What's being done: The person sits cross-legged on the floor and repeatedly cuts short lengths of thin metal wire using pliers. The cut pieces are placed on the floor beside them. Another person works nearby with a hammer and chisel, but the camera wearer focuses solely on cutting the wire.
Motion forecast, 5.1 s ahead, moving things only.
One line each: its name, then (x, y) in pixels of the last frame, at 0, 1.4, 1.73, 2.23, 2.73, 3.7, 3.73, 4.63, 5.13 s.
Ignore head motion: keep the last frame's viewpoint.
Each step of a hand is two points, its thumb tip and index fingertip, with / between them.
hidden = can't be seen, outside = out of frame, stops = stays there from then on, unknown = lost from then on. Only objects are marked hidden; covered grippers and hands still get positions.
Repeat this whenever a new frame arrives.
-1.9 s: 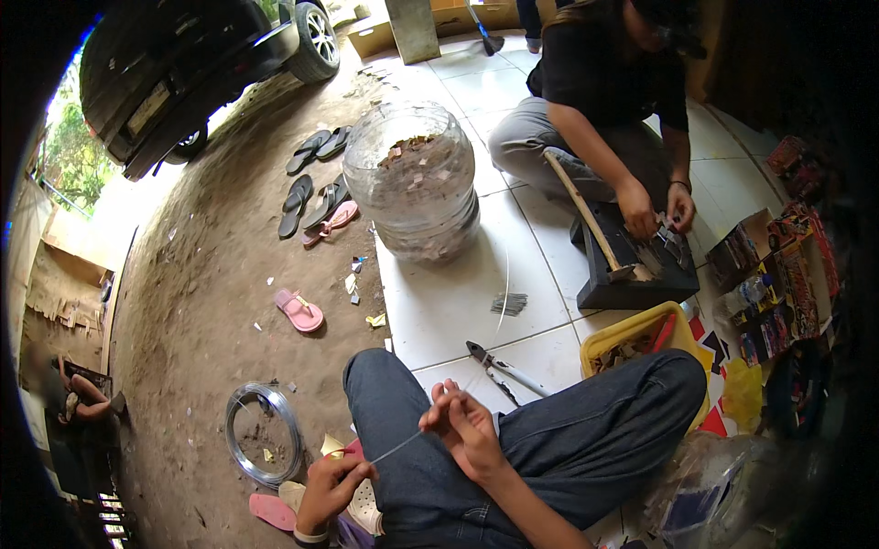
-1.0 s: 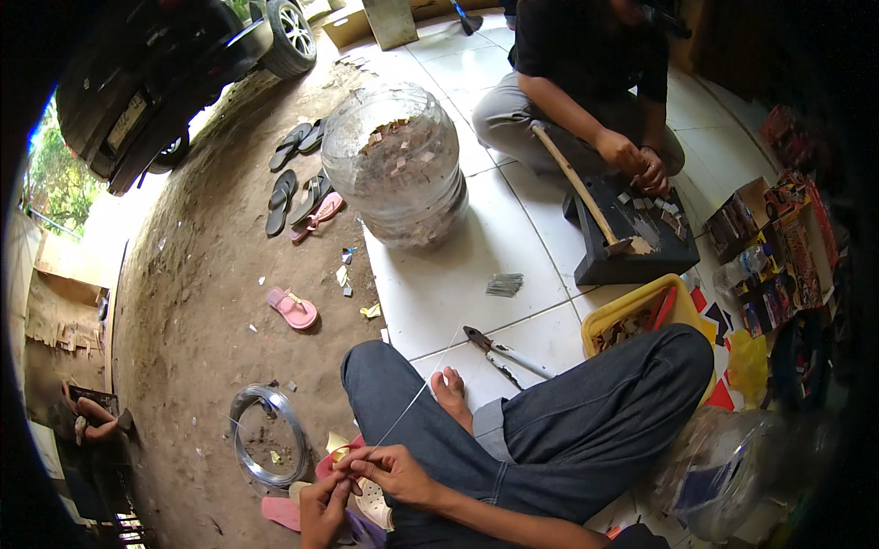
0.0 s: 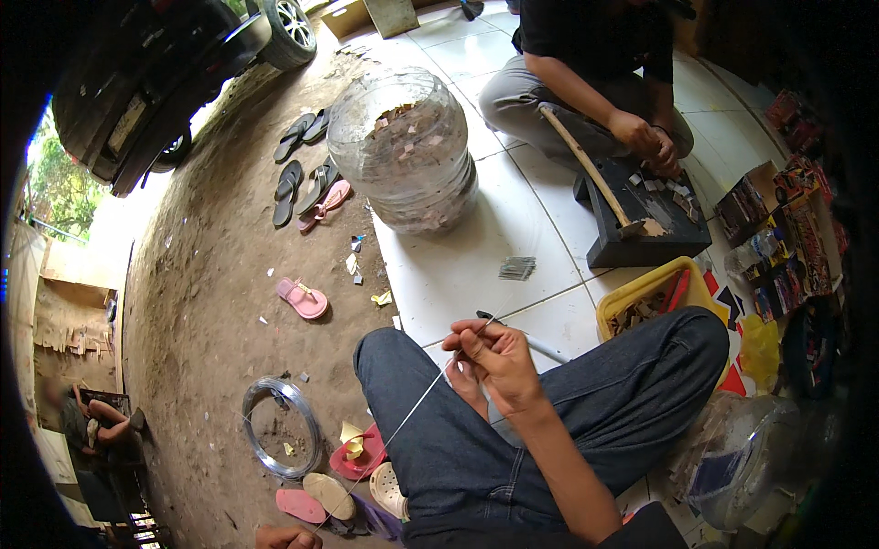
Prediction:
thin metal wire strand: (416, 406) (576, 397) (609, 387) (639, 401) (645, 416) (549, 339) (543, 341) (523, 339) (476, 336)
left hand: (310, 534)/outside outside outside (271, 546)/(278, 548) (271, 545)/(277, 547) (314, 517)/(319, 520) (320, 516)/(329, 516) (516, 369)/(523, 368) (479, 343)/(483, 328)
right hand: (465, 333)/(452, 329) (702, 255)/(689, 240) (726, 249)/(716, 234) (753, 267)/(745, 254) (767, 271)/(757, 259) (725, 195)/(695, 189) (719, 189)/(689, 186) (569, 234)/(542, 256) (524, 375)/(546, 335)

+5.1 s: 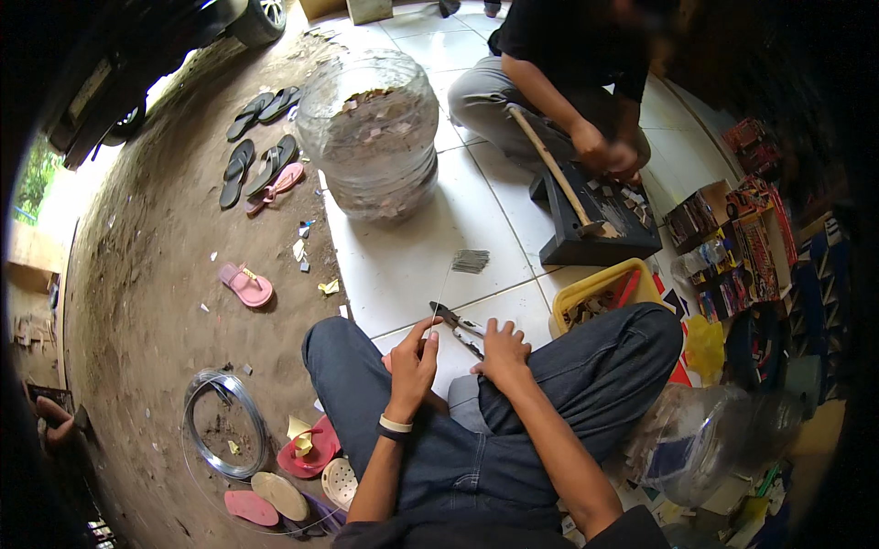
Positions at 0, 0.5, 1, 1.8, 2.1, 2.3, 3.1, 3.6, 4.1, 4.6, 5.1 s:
thin metal wire strand: (431, 327) (425, 308) (436, 289) (440, 290) (442, 288) (443, 287) (443, 289) (430, 297) (430, 287) (435, 288) (437, 287)
metal pliers: (460, 328) (461, 309) (478, 287) (460, 296) (461, 297) (460, 300) (460, 305) (448, 304) (448, 300) (451, 305) (458, 302)
left hand: (435, 334)/(438, 319) (426, 323)/(428, 302) (436, 309)/(433, 287) (437, 317)/(436, 293) (436, 317)/(437, 294) (436, 315)/(437, 293) (435, 316)/(439, 295) (424, 318)/(429, 293) (420, 315)/(424, 287) (424, 317)/(429, 290) (430, 317)/(435, 290)
right hand: (474, 368)/(496, 329) (478, 330)/(494, 322) (462, 313)/(461, 304) (448, 327)/(459, 300) (449, 330)/(462, 302) (448, 332)/(461, 304) (443, 343)/(455, 332) (433, 331)/(446, 327) (438, 328)/(448, 316) (436, 338)/(447, 332) (444, 337)/(457, 332)

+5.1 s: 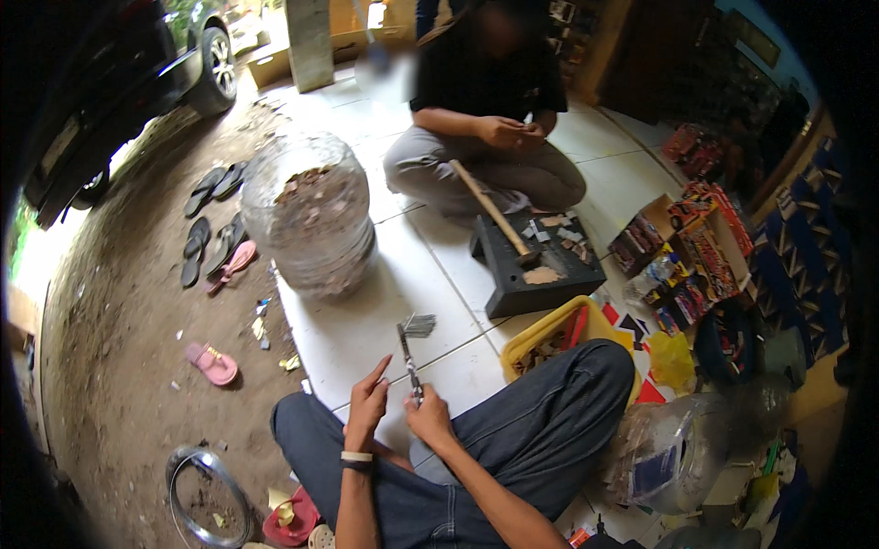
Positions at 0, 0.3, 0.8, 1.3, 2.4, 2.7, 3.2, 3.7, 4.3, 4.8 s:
thin metal wire strand: (390, 354) (391, 353) (372, 355) (376, 349) (379, 352) (376, 351) (374, 355) (375, 351) (387, 383) (379, 388)
metal pliers: (411, 366) (409, 363) (427, 358) (398, 370) (396, 367) (394, 370) (392, 375) (392, 372) (413, 355) (408, 352)
left hand: (386, 383)/(388, 357) (388, 382)/(388, 357) (373, 378)/(369, 355) (376, 380)/(372, 354) (378, 379)/(377, 355) (376, 377)/(374, 354) (375, 376)/(373, 353) (377, 377)/(375, 352) (373, 392)/(378, 380) (354, 390)/(359, 379)
right hand: (404, 400)/(416, 394) (417, 399)/(427, 388) (419, 381)/(425, 382) (397, 398)/(404, 385) (397, 399)/(400, 383) (396, 404)/(400, 384) (395, 408)/(399, 391) (388, 412)/(400, 397) (415, 390)/(428, 377) (421, 388)/(432, 372)

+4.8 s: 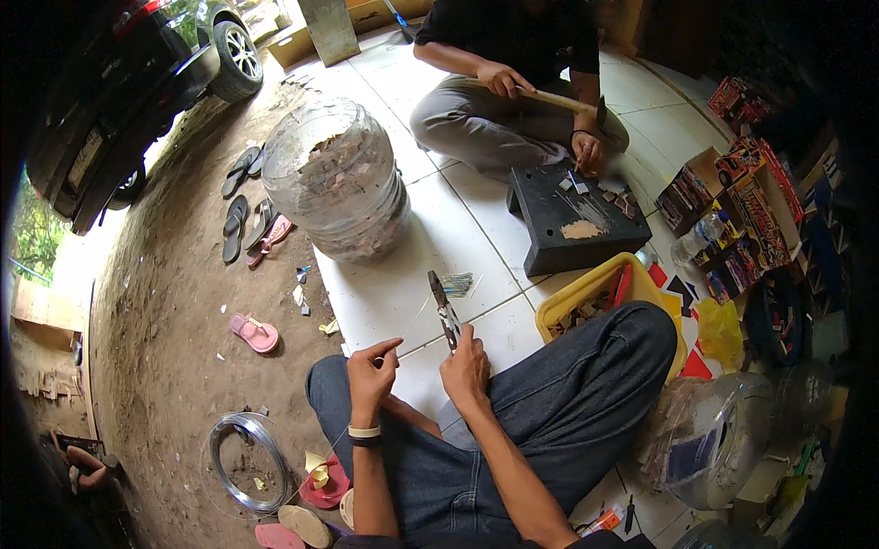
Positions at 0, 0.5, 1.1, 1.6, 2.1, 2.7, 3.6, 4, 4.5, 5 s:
thin metal wire strand: (412, 350) (401, 356) (413, 322) (411, 323) (412, 324) (409, 323) (407, 325) (408, 325) (408, 329) (400, 322)
metal pliers: (445, 313) (469, 316) (434, 324) (431, 327) (431, 330) (428, 329) (430, 326) (431, 326) (444, 319) (423, 331)
left hand: (387, 352)/(392, 340) (383, 346)/(386, 333) (409, 339)/(411, 326) (406, 341)/(408, 327) (406, 341)/(410, 326) (404, 341)/(407, 327) (400, 343)/(403, 327) (401, 343)/(404, 328) (400, 345)/(405, 331) (396, 341)/(398, 327)
right hand: (458, 350)/(469, 333) (453, 339)/(462, 332) (428, 358)/(436, 333) (428, 361)/(437, 332) (432, 370)/(439, 348) (424, 363)/(435, 349) (429, 354)/(437, 332) (425, 361)/(438, 348) (442, 352)/(453, 337) (423, 362)/(435, 338)

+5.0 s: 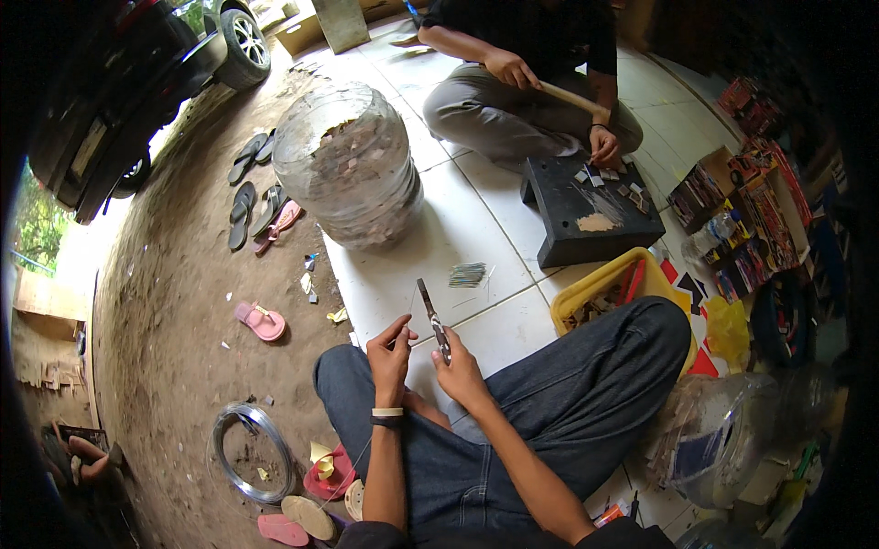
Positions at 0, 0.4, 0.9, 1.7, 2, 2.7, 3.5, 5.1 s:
metal pliers: (434, 321) (428, 325) (423, 332) (428, 330) (449, 311) (432, 318) (425, 317) (446, 325)
left hand: (407, 330)/(409, 317) (407, 331)/(409, 316) (404, 329)/(405, 313) (406, 329)/(408, 315) (412, 337)/(417, 327) (406, 320)/(409, 312) (404, 310)/(407, 298) (418, 322)/(422, 311)
right hand: (433, 353)/(446, 329) (433, 358)/(440, 330) (432, 364)/(437, 335) (429, 370)/(443, 345) (432, 355)/(452, 336) (427, 349)/(440, 324) (425, 350)/(437, 321) (448, 356)/(460, 343)

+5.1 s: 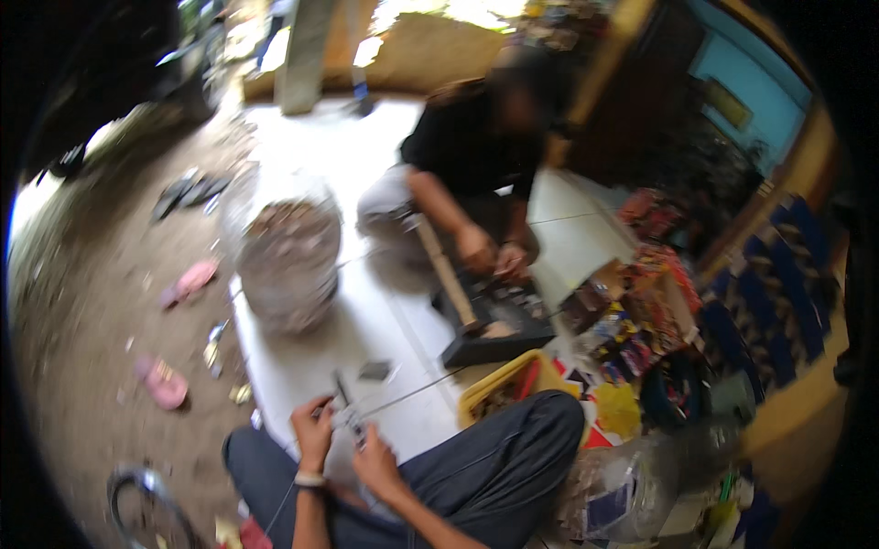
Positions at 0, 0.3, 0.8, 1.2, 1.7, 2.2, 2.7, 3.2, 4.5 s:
thin metal wire strand: (330, 402) (328, 395) (321, 390) (317, 387) (317, 391) (332, 394) (326, 391) (326, 392) (309, 395)
metal pliers: (350, 412) (365, 402) (348, 411) (351, 410) (341, 417) (355, 404) (346, 407) (347, 407) (326, 412)
left hand: (326, 407)/(330, 397) (323, 398)/(328, 390) (318, 395)/(320, 388) (313, 393)/(316, 386) (314, 395)/(317, 388) (326, 402)/(329, 396) (322, 397)/(324, 391) (322, 400)/(325, 394) (309, 398)/(312, 392)
right hand: (353, 441)/(363, 429) (368, 432)/(378, 418) (352, 439)/(357, 414) (352, 440)/(356, 418) (346, 440)/(346, 419) (353, 435)/(358, 409) (347, 436)/(351, 409) (346, 442)/(352, 422) (329, 440)/(336, 416)

